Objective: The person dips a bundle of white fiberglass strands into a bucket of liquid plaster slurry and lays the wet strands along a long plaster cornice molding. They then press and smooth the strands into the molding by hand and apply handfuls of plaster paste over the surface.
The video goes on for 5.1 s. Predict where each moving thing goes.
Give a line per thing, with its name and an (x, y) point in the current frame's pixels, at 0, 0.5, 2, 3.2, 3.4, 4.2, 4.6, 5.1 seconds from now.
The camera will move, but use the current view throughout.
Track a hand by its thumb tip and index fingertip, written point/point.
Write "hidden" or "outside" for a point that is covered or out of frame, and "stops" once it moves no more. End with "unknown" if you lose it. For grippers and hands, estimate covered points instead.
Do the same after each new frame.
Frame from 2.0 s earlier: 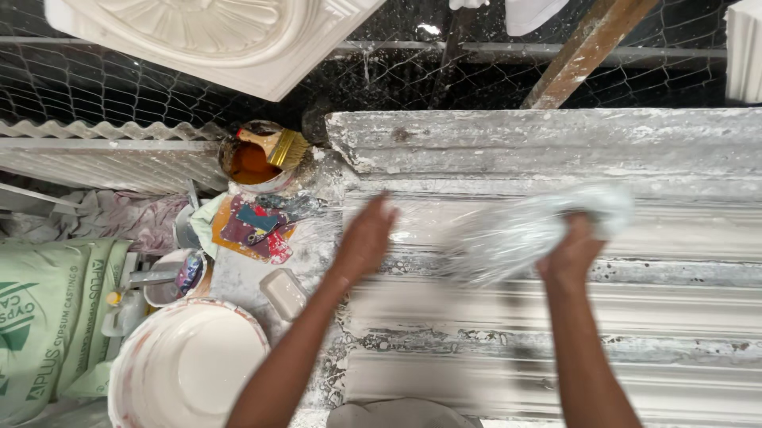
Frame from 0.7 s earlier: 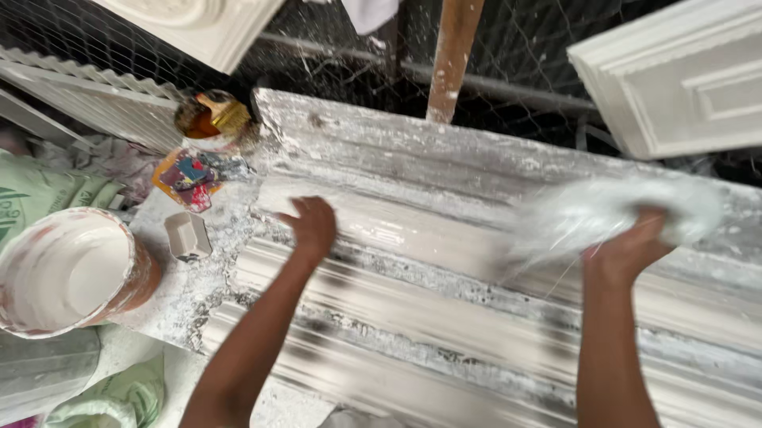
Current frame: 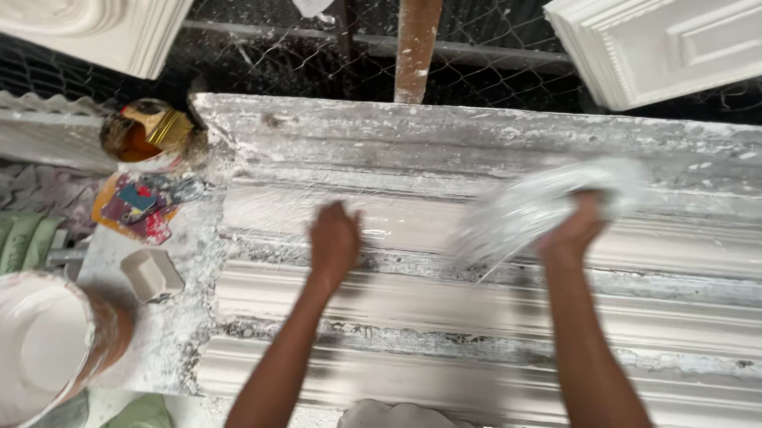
bundle of white fiberglass strands: (557, 202) (692, 179) (753, 197) outside outside outside outside outside
left hand: (356, 214)/(340, 200) (375, 223)/(370, 222) (520, 231)/(485, 229) (586, 256)/(584, 254) (524, 264)/(512, 261) (687, 240)/(663, 230) (726, 270)/(722, 267) outside
right hand: (591, 185)/(601, 175) (757, 205)/(718, 162) outside outside outside outside outside outside

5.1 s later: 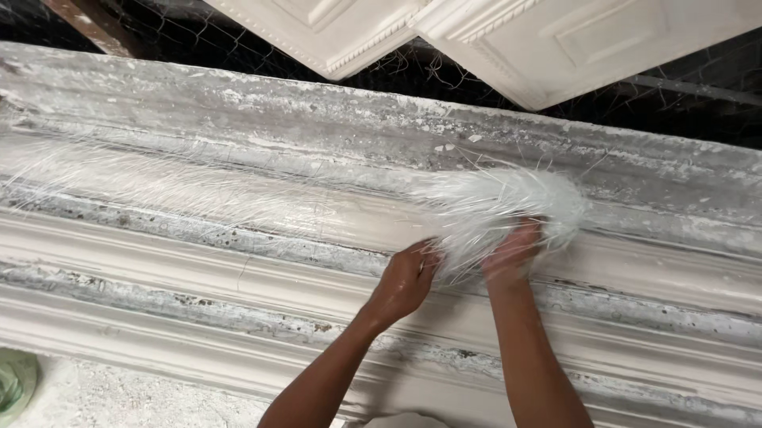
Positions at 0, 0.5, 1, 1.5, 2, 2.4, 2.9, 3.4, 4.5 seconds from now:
bundle of white fiberglass strands: (506, 208) (600, 217) (718, 190) (601, 235) outside (739, 244) outside outside outside
left hand: (433, 255)/(436, 245) (374, 219)/(361, 199) (387, 224)/(392, 225) (504, 278)/(503, 282) (485, 234)/(490, 223) (651, 312)/(644, 301) (518, 242)/(489, 243) (619, 286)/(615, 286) outside
right hand: (564, 223)/(537, 197) (651, 227)/(623, 207) outside/(758, 187) (635, 235)/(615, 220) outside (723, 249)/(694, 238) outside outside outside

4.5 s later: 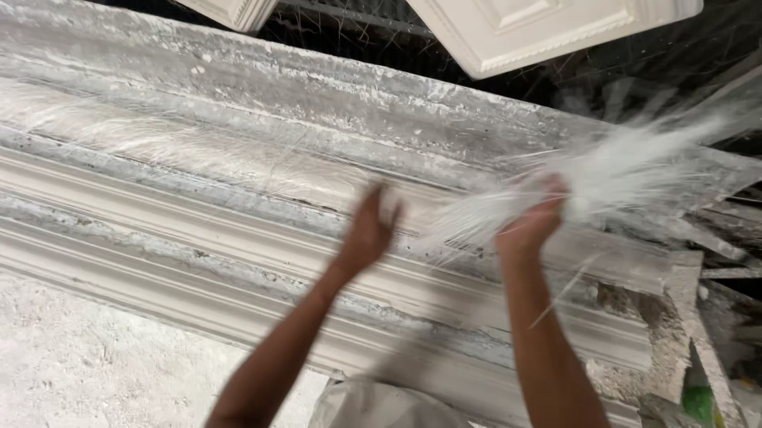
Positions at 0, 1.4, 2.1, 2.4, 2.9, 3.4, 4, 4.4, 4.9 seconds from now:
bundle of white fiberglass strands: (566, 178) (611, 203) (743, 191) outside outside (727, 234) (742, 244) outside outside
left hand: (401, 205)/(385, 179) (288, 168)/(281, 162) (439, 207)/(430, 213) (397, 199)/(372, 172) (516, 236)/(513, 238) (590, 275)/(587, 262) (615, 271)/(606, 251) (573, 245)/(567, 247) (645, 286)/(643, 281)
right hand: (561, 187)/(555, 176) (632, 204)/(613, 190) outside outside outside (749, 236)/(714, 218) outside/(732, 216) outside outside/(737, 247)

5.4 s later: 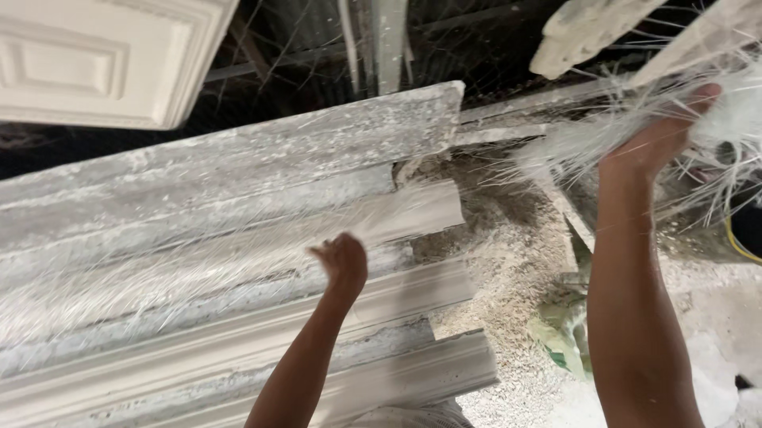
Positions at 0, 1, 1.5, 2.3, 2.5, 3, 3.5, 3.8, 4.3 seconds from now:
bundle of white fiberglass strands: (667, 119) (622, 169) (689, 162) (696, 145) outside (632, 144) (698, 119) (741, 135) (572, 127)
left hand: (353, 246)/(345, 244) (450, 217)/(434, 194) (413, 222)/(409, 224) (431, 209)/(427, 210) (398, 211)/(395, 215) (396, 208)/(389, 175) (419, 193)/(416, 192) (396, 208)/(384, 194) (403, 212)/(403, 216)
right hand: (716, 101)/(706, 85) (637, 160)/(630, 142) (705, 154)/(676, 146) (681, 158)/(720, 124) (747, 156)/outside (635, 145)/(623, 125) (739, 113)/(729, 94) outside (587, 125)/(577, 109)

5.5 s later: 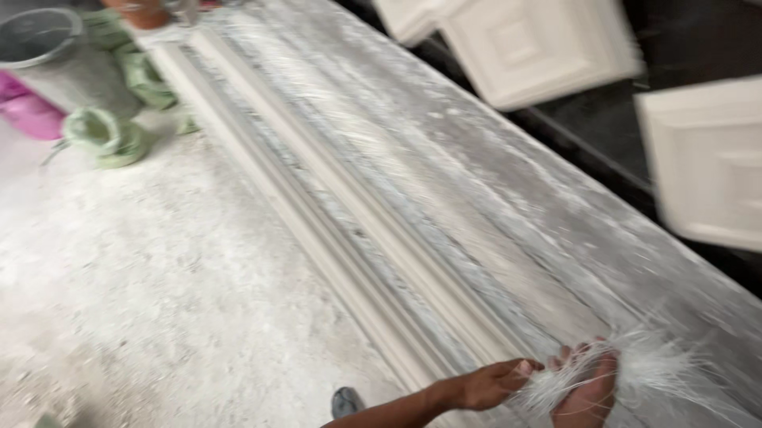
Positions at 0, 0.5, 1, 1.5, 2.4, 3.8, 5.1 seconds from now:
bundle of white fiberglass strands: (601, 369) (317, 216) (317, 158) (469, 122) (341, 54) (230, 56) (63, 33)
left hand: (531, 367)/(539, 370) (291, 264)/(301, 279) (288, 199)/(291, 214) (324, 91)/(330, 94) (314, 61)/(325, 66) (165, 105)/(177, 112) (22, 53)/(34, 61)
right hand: (614, 356)/(594, 344) (348, 203)/(340, 207) (342, 152)/(337, 155) (493, 118)/(511, 131) (375, 71)/(391, 92) (265, 59)/(265, 64) (85, 44)/(84, 55)

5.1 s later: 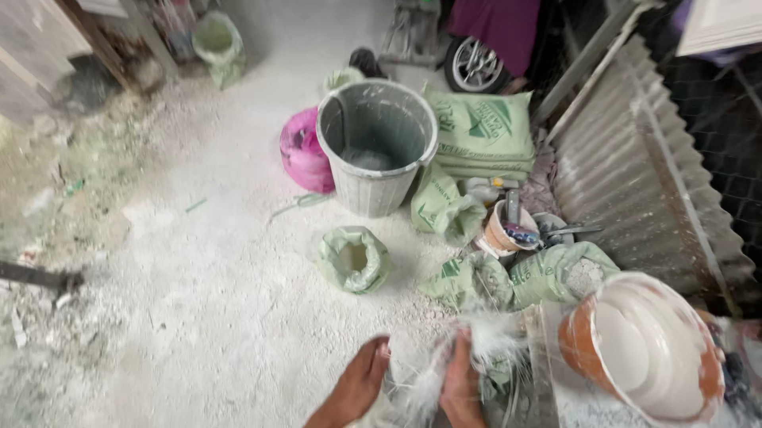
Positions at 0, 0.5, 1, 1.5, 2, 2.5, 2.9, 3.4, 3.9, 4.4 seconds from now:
bundle of white fiberglass strands: (464, 347) (418, 142) (392, 59) (359, 62) hidden hidden hidden hidden hidden hidden
left hand: (388, 354)/(388, 343) (394, 185)/(395, 171) (353, 75)/(354, 77) (339, 61)/(340, 57) (377, 77)/(386, 64) (424, 250)/(426, 240) outside outside outside outside
right hand: (468, 335)/(447, 331) (416, 169)/(412, 171) (397, 86)/(406, 81) (395, 85)/(399, 72) (378, 72)/(357, 80) (448, 310)/(444, 300) outside outside outside outside

